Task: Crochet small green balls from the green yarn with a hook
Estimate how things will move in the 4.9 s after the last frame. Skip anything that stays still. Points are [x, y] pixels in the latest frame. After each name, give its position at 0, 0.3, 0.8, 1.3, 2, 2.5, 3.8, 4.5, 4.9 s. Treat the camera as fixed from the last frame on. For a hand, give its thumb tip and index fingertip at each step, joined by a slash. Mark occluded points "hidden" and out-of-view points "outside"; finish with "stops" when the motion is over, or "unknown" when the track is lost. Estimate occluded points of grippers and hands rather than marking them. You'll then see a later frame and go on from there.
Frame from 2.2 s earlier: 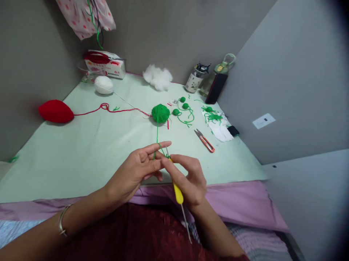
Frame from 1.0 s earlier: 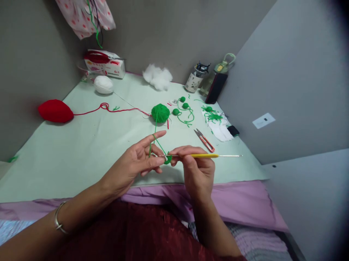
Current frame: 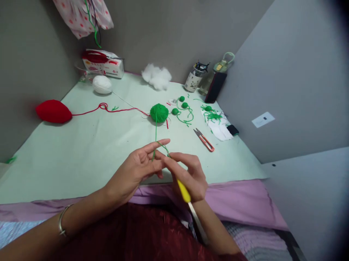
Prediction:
yellow-handled crochet hook: [184, 191] [208, 154] [208, 162] [201, 163] [200, 159] [205, 173] [204, 150] [191, 193] [199, 163]
large green yarn ball: [159, 113] [159, 113] [159, 113] [159, 113] [159, 113] [161, 116] [155, 124] stops
left hand: [170, 159]/[170, 139] [164, 154]/[169, 144] [167, 157]/[169, 141] [169, 157]/[168, 137] [169, 159]/[173, 145] [166, 155]/[170, 143] [165, 156]/[169, 143] [168, 157]/[168, 139] [169, 158]/[167, 137]
right hand: [171, 166]/[166, 159] [195, 153]/[188, 153] [185, 161]/[176, 157] [181, 159]/[173, 156] [182, 155]/[176, 155] [177, 166]/[169, 160] [193, 150]/[186, 152] [174, 168]/[167, 163] [180, 159]/[172, 155]

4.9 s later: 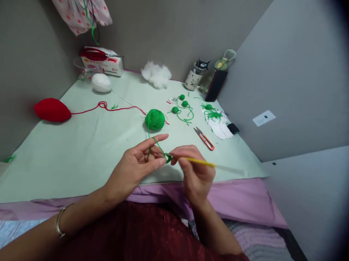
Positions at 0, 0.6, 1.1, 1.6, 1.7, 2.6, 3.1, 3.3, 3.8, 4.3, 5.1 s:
yellow-handled crochet hook: [200, 162] [197, 157] [176, 193] [189, 182] [211, 157] [199, 164] [175, 195] [209, 167] [204, 168] [199, 161] [214, 163]
left hand: [169, 157]/[167, 135] [169, 159]/[171, 143] [167, 154]/[168, 139] [169, 155]/[171, 139] [166, 152]/[171, 142] [170, 161]/[173, 143] [168, 156]/[169, 138] [167, 153]/[170, 141] [167, 156]/[172, 143] [169, 161]/[173, 143] [167, 155]/[169, 140]
right hand: [180, 158]/[172, 154] [182, 154]/[176, 154] [171, 167]/[161, 164] [173, 162]/[167, 155] [189, 154]/[182, 151] [180, 158]/[174, 157] [171, 171]/[163, 165] [185, 161]/[178, 155] [184, 160]/[177, 154] [184, 158]/[176, 157] [192, 160]/[182, 156]

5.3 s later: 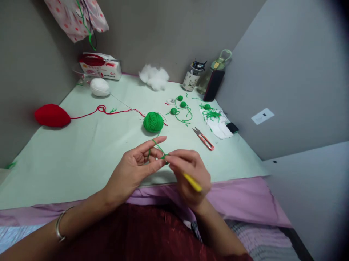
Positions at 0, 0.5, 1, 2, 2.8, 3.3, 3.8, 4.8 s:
yellow-handled crochet hook: [192, 181] [204, 151] [207, 155] [207, 153] [205, 173] [196, 177] [202, 158] [180, 193]
left hand: [168, 159]/[166, 138] [160, 157]/[166, 143] [167, 159]/[169, 143] [161, 157]/[167, 146] [164, 158]/[168, 143] [167, 158]/[170, 143] [167, 162]/[170, 146] [168, 160]/[169, 140]
right hand: [173, 164]/[166, 158] [194, 151]/[187, 152] [189, 159]/[180, 157] [195, 152]/[188, 154] [181, 166]/[172, 160] [176, 164]/[169, 157] [182, 157]/[175, 156] [170, 167]/[162, 161]

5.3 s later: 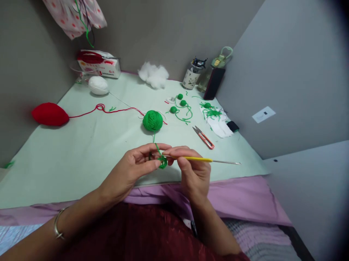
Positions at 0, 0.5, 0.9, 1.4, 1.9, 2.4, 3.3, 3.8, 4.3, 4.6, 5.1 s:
yellow-handled crochet hook: [196, 159] [199, 157] [195, 160] [202, 156] [192, 193] [175, 199] [167, 188] [195, 152] [191, 159] [193, 155] [190, 162]
small green crochet piece: [162, 162] [162, 160] [162, 159] [161, 157] [158, 156] [156, 152] [158, 154] [153, 157] [159, 160] [158, 161] [160, 156]
left hand: [164, 160]/[169, 146] [164, 156]/[164, 143] [164, 157]/[162, 139] [162, 156]/[161, 140] [160, 155]/[159, 142] [155, 152]/[157, 135] [157, 155]/[156, 133] [158, 154]/[161, 138] [161, 159]/[162, 134] [163, 159]/[166, 137] [163, 157]/[163, 136]
right hand: [180, 157]/[172, 156] [182, 155]/[174, 156] [177, 157]/[170, 156] [186, 155]/[177, 155] [170, 172]/[160, 169] [161, 170]/[153, 164] [159, 165]/[151, 158] [183, 152]/[175, 152] [170, 158]/[167, 157] [176, 154]/[168, 156] [173, 153]/[165, 155]

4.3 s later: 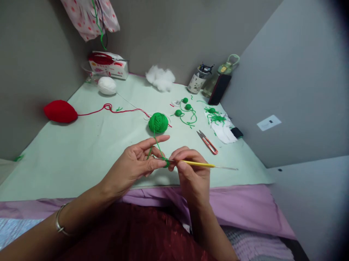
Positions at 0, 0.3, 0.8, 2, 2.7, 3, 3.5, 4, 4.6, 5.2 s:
yellow-handled crochet hook: [198, 164] [200, 159] [197, 166] [192, 151] [165, 156] [159, 157] [154, 152] [165, 121] hidden hidden
small green crochet piece: [166, 162] [165, 164] [167, 158] [165, 155] [155, 141] [156, 139] [161, 134] [155, 120] [156, 119] hidden
orange thread snips: [208, 143] [208, 143] [208, 143] [208, 143] [204, 135] [188, 134] [169, 130] [171, 110] [186, 121] [186, 121]
left hand: [169, 162]/[169, 137] [171, 162]/[173, 140] [171, 160]/[170, 139] [170, 151]/[169, 149] [162, 135]/[162, 131] [165, 136]/[167, 124] [166, 137]/[169, 121] [160, 113]/[158, 108] [158, 117]/[157, 120] [164, 131]/[161, 135]
right hand: [178, 162]/[174, 160] [184, 157]/[175, 159] [180, 156]/[172, 158] [171, 149]/[164, 149] [209, 139]/[205, 140] [194, 132]/[184, 140] [168, 126]/[168, 142] [158, 117]/[167, 120] [161, 124]/[163, 122] [161, 120]/[167, 131]

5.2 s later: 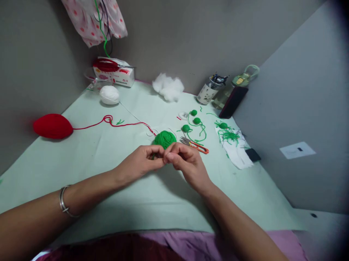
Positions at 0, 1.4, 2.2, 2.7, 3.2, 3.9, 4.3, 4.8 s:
small green crochet piece: hidden [158, 153] [160, 154] [162, 161] [165, 155] [166, 161] [153, 142] [126, 122]
orange thread snips: [196, 146] [194, 145] [184, 152] [184, 150] [193, 152] [208, 154] hidden hidden
left hand: [169, 161]/[165, 165] [160, 151]/[158, 150] [162, 152]/[160, 153] [167, 158]/[162, 158] [166, 157]/[161, 156] [169, 161]/[164, 161] [155, 140]/[148, 146] [130, 121]/[121, 124]
right hand: [167, 152]/[173, 164] [199, 148]/[195, 146] [183, 152]/[175, 145] [180, 148]/[173, 147] [173, 156]/[171, 153] [164, 161]/[164, 164] [154, 129]/[155, 136] [114, 70]/[105, 65]

